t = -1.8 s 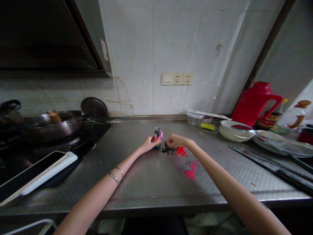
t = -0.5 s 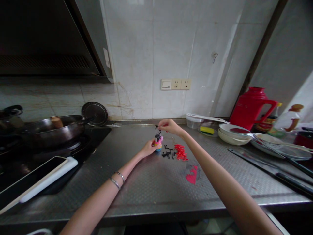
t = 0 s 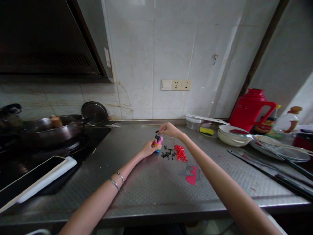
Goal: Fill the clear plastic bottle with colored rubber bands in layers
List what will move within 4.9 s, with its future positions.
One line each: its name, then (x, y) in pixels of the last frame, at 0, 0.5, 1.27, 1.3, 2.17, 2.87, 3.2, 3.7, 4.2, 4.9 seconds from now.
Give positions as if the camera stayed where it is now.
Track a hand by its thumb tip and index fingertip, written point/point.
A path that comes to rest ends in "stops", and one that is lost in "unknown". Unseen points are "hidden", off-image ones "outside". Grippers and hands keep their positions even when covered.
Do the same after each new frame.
black rubber band: hidden (146, 140) (146, 140) (146, 140) (148, 137) (155, 128) (160, 132) hidden hidden hidden
left hand: (160, 146)/(161, 143) (161, 146)/(160, 143) (161, 147)/(161, 144) (161, 147)/(161, 144) (146, 138)/(146, 140) (153, 128)/(153, 128) (157, 131)/(158, 132) (148, 134)/(159, 133) (152, 136)/(160, 138) (155, 149)/(157, 133)
right hand: (159, 133)/(159, 133) (159, 134)/(161, 136) (158, 140)/(159, 137) (158, 140)/(159, 138) (155, 141)/(157, 138) stops

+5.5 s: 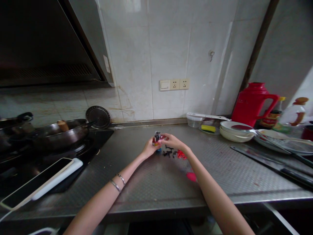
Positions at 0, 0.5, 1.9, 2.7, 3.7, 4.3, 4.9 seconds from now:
bunch of black rubber bands: (166, 154) (166, 154) (165, 154) (165, 154) (160, 133) (157, 133) hidden

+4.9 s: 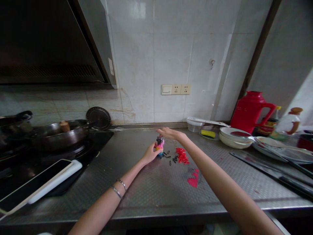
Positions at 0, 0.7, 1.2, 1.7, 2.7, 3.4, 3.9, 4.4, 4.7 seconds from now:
bunch of black rubber bands: (175, 159) (175, 159) (175, 159) (175, 158) (170, 139) (161, 136) hidden hidden hidden
right hand: (157, 132)/(158, 137) (156, 132)/(159, 139) (168, 135)/(167, 136) (178, 159)/(174, 157) (171, 139)/(168, 138) (163, 136)/(160, 136) (172, 142)/(168, 140) (170, 152)/(167, 152) (167, 152)/(164, 152)

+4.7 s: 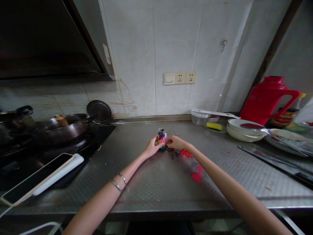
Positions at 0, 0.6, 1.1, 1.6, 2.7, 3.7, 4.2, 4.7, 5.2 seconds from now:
bunch of black rubber bands: (168, 148) (166, 149) (166, 148) (167, 136) (161, 133) hidden hidden hidden hidden
right hand: (169, 146)/(166, 146) (167, 151)/(166, 151) (169, 149)/(166, 149) (170, 137)/(169, 136) (163, 131)/(160, 129) (177, 154)/(171, 151) (179, 155)/(174, 152) (174, 157)/(171, 154) (174, 156)/(171, 157)

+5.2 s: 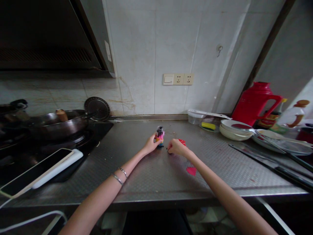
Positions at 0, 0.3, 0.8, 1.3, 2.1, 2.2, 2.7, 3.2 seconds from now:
bunch of black rubber bands: (169, 151) (170, 147) (161, 125) hidden hidden hidden hidden hidden
black rubber band: (168, 148) (168, 148) (168, 148) (168, 148) (167, 147) (167, 147) (163, 146) (162, 146)
right hand: (171, 152)/(169, 153) (172, 146)/(170, 146) (163, 125)/(160, 124) (162, 123)/(161, 126) (171, 148)/(167, 147) (171, 147)/(167, 147) (167, 146)/(164, 146) (166, 143)/(165, 144)

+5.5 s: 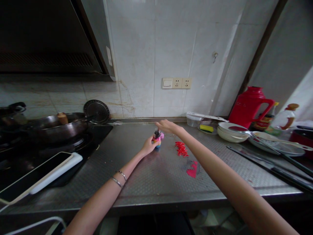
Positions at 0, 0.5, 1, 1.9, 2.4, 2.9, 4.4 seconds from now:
small clear plastic bottle of colored bands: (157, 140) (158, 139) (158, 139) (158, 140) (168, 141) stops
pinch of red rubber bands: hidden hidden (184, 147) (183, 143) (183, 140) (172, 128) (169, 134)
left hand: (160, 142)/(160, 137) (160, 142)/(160, 137) (160, 142)/(159, 137) (161, 142)/(160, 137) (171, 145)/(170, 138) stops
right hand: (155, 125)/(157, 129) (174, 131)/(173, 133) (183, 150)/(182, 146) (184, 144)/(183, 144) (184, 138)/(183, 139) (172, 127)/(170, 130) (169, 128)/(169, 132)

